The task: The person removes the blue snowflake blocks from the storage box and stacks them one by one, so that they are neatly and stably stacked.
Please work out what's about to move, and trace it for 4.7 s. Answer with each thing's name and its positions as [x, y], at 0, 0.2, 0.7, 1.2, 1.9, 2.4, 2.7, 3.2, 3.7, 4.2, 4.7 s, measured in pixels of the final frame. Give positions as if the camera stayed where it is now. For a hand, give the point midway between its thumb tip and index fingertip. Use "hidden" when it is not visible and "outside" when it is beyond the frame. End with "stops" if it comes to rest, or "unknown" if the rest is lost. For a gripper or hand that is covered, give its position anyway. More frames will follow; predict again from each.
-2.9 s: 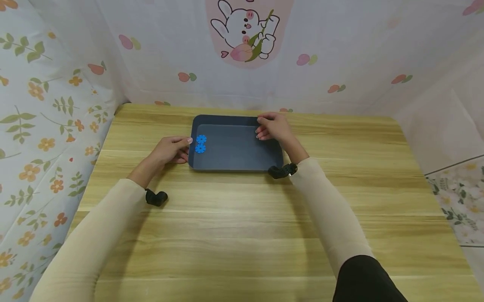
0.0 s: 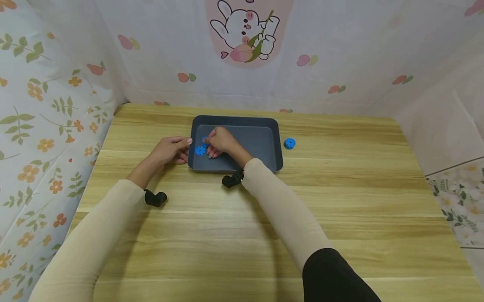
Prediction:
blue snowflake block: [205, 141] [207, 140] [224, 133] [252, 132] [283, 130] [293, 138] [291, 140] stops
right hand: [206, 140] [209, 140] [224, 131] [253, 126] [285, 126] [295, 133] [294, 136] [294, 137] [297, 135] [295, 121] [271, 116]

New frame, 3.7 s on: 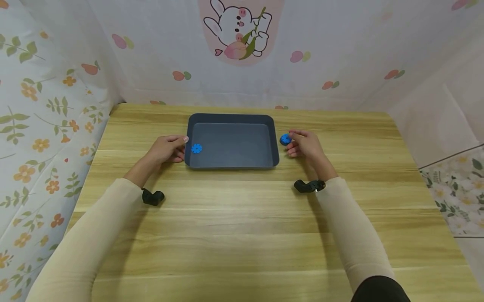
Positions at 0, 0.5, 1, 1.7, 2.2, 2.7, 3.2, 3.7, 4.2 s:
right hand: [292, 131] [290, 117] [266, 113] [235, 118] [221, 131] [209, 138] [200, 143] [197, 148] [199, 147]

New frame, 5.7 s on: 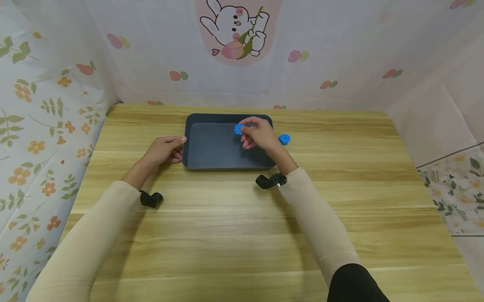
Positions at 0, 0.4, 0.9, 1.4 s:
blue snowflake block: [239, 129] [261, 127] [278, 129] [287, 135]
right hand: [242, 126] [264, 124] [282, 125] [291, 131]

